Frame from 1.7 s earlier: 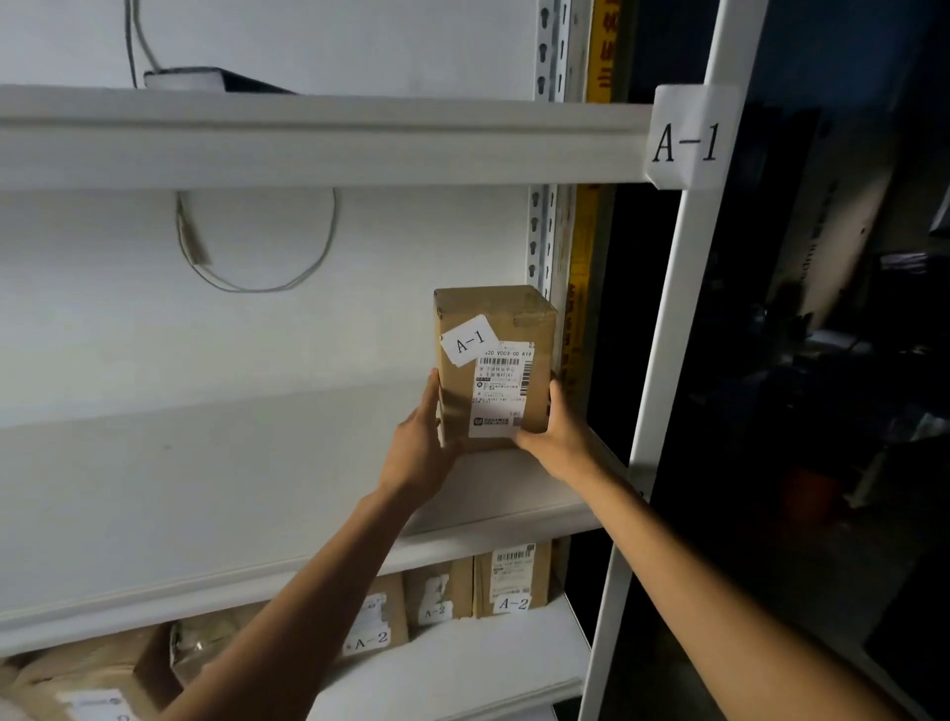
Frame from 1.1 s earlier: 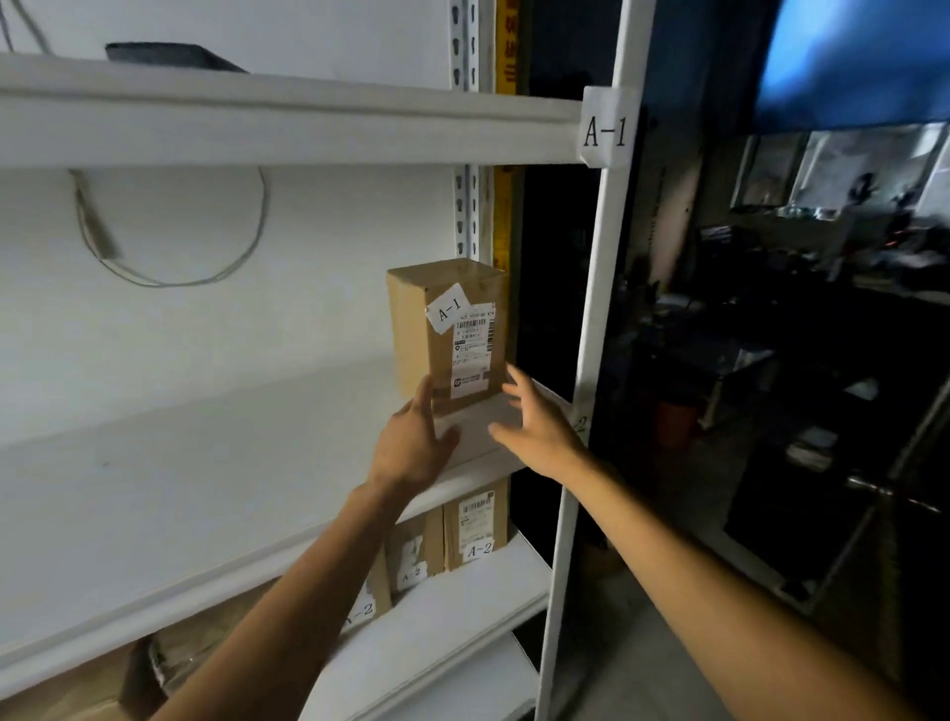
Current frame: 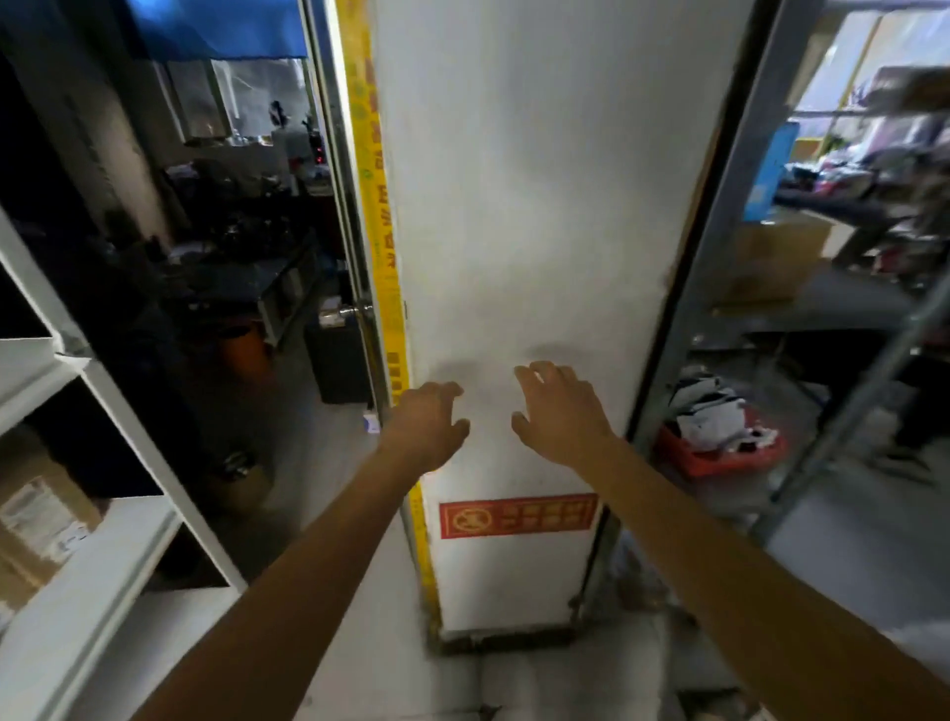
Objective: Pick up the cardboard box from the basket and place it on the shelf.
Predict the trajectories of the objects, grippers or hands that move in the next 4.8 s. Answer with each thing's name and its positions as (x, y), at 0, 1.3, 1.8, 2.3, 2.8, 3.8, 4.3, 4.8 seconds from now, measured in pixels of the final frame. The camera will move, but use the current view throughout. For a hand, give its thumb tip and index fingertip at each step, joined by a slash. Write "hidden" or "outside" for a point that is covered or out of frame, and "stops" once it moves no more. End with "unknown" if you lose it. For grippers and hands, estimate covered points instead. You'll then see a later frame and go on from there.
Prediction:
left hand: (466, 418)/(456, 387) outside outside outside outside outside outside outside
right hand: (513, 410)/(519, 368) outside outside outside outside outside outside outside

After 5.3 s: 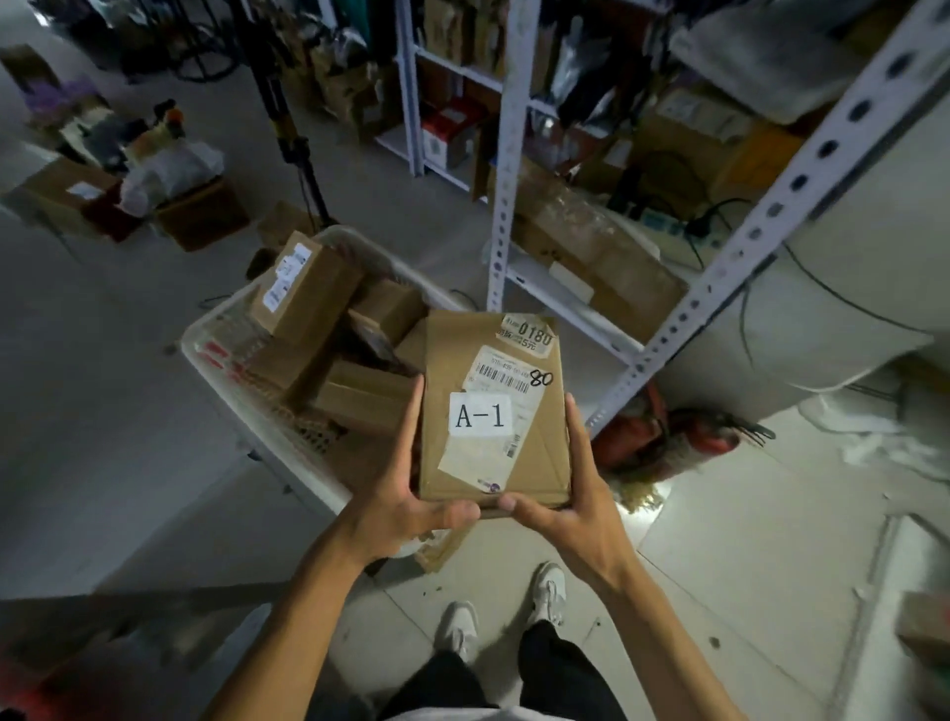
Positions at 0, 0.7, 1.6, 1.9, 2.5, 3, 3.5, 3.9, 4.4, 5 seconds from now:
A-1 cardboard box marked 80: (494, 409) outside hidden hidden hidden hidden hidden hidden hidden hidden
left hand: (482, 511)/(431, 377) outside unknown
right hand: (497, 497)/(565, 390) outside unknown

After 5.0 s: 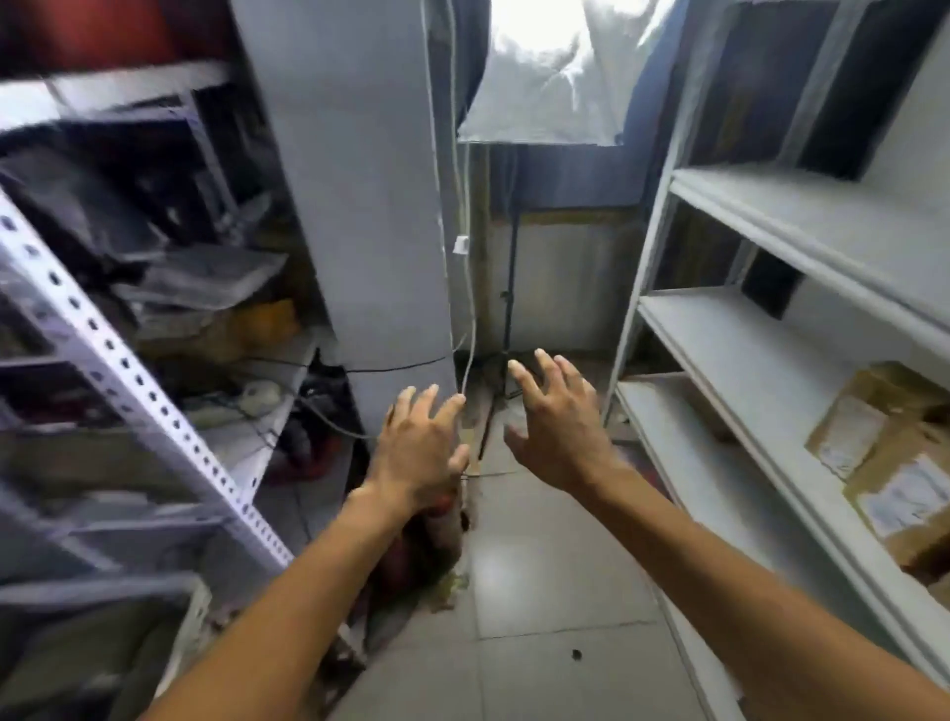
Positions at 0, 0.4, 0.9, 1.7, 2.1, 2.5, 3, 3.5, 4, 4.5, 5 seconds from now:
cardboard box labeled A-2: hidden outside outside outside outside outside outside outside outside (137, 654) (431, 526)
left hand: (467, 442)/(459, 386) (118, 586)/(88, 530) outside outside outside outside outside outside outside outside (393, 629)/(355, 503)
right hand: (506, 424)/(514, 356) (191, 522)/(171, 450) outside outside outside outside outside outside outside outside/(128, 619) (386, 626)/(471, 507)

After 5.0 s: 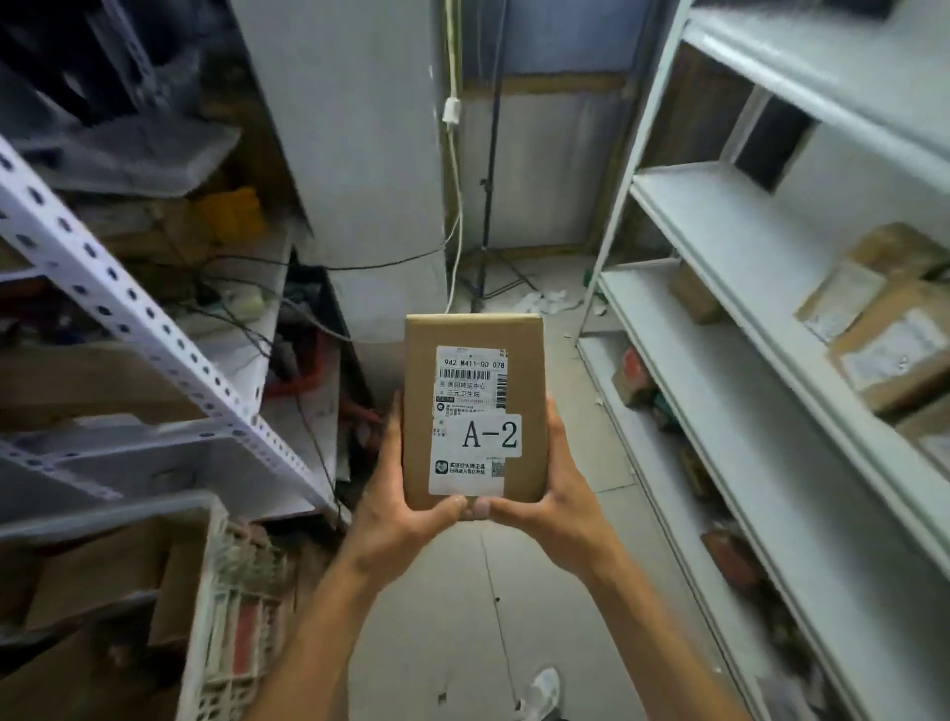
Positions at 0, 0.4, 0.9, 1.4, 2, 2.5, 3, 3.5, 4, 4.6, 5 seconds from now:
cardboard box labeled A-2: (473, 412) (630, 380) (680, 327) (726, 299) (744, 304) (752, 319) (792, 329) (818, 324) (769, 316) (769, 316) hidden
left hand: (475, 503)/(409, 391) (666, 433)/(622, 330) (689, 330)/(678, 256) (731, 240)/(737, 197) (753, 239)/(769, 208) (751, 241)/(763, 220) (771, 244)/(778, 233) (748, 258)/(779, 232) (758, 313)/(791, 315) (787, 520)/(860, 564) (655, 631)/outside
right hand: (467, 502)/(530, 385) (663, 437)/(733, 356) (695, 321)/(782, 280) (725, 262)/(779, 249) (762, 257)/(794, 258) (761, 274)/(808, 274) (758, 285)/(813, 277) (753, 283)/(804, 281) (778, 335)/(825, 340) (761, 565)/(812, 630) (593, 649)/outside

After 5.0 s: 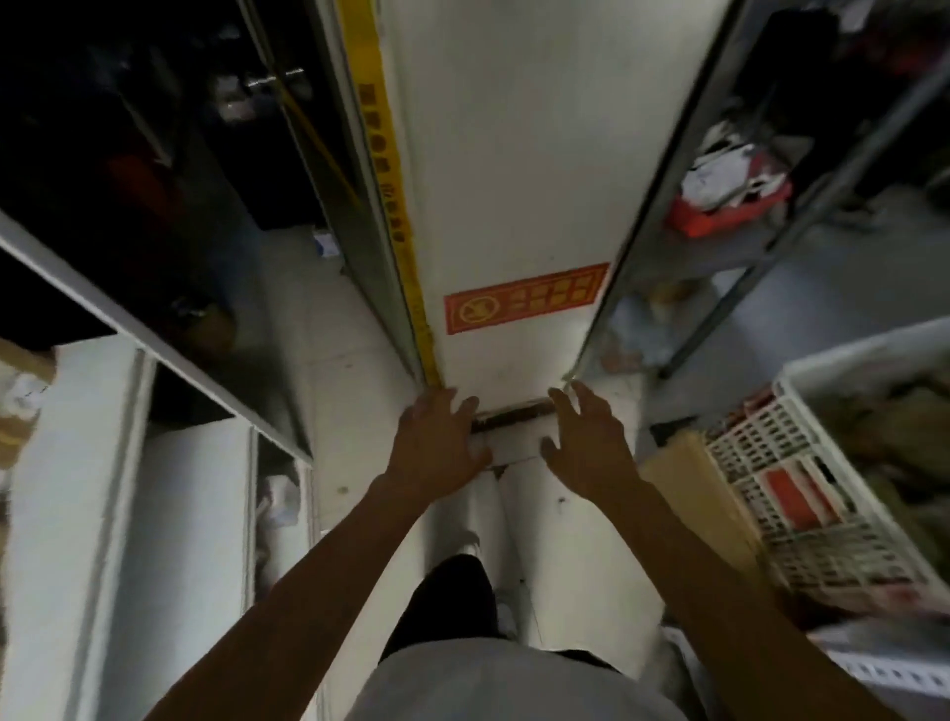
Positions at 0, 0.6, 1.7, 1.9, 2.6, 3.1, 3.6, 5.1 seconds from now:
A-1 cardboard box with orange-marked label: hidden (912, 440) (912, 440) (912, 440) (903, 439) (902, 445) (905, 420) (869, 400)
left hand: (489, 447)/(474, 391) (673, 383)/(684, 342) (946, 393)/(939, 379) (941, 400)/(943, 395) (891, 454)/(937, 422) (907, 480)/(923, 424) outside/(945, 396) outside
right hand: (541, 436)/(555, 386) (735, 424)/(783, 400) (948, 435)/outside (944, 441)/outside (901, 455)/(924, 458) (916, 480)/(936, 488) (917, 476)/(937, 488) outside

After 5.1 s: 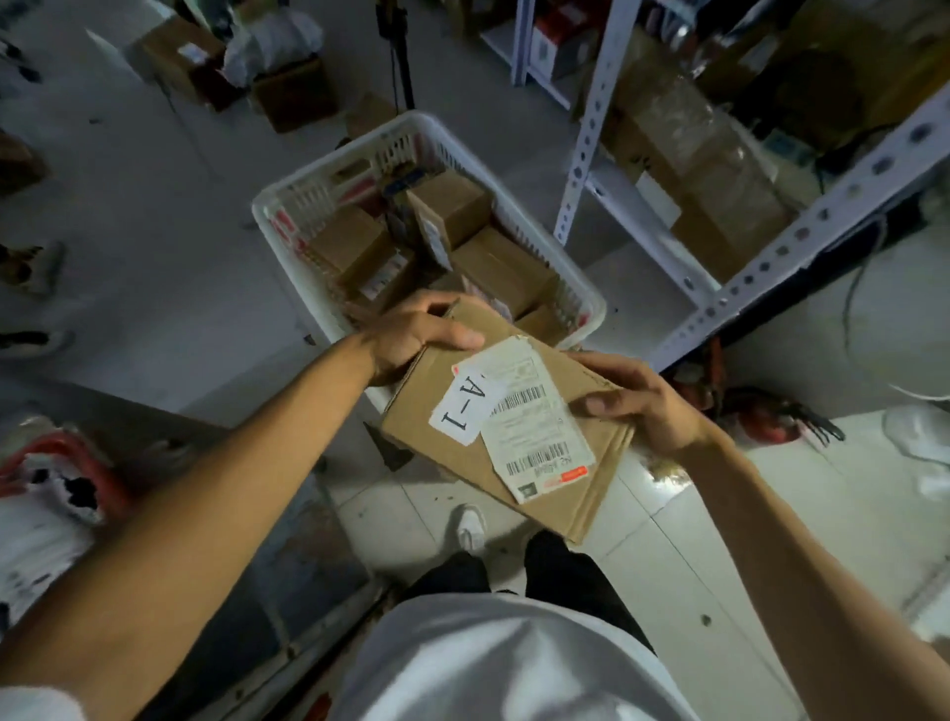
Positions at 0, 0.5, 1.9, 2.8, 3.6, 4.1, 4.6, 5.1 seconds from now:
A-1 cardboard box with orange-marked label: (509, 421) (762, 439) hidden hidden hidden hidden hidden hidden
left hand: (478, 344)/(492, 330) (688, 403)/(673, 380) unknown
right hand: (584, 409)/(549, 363) (804, 501)/(830, 458) unknown

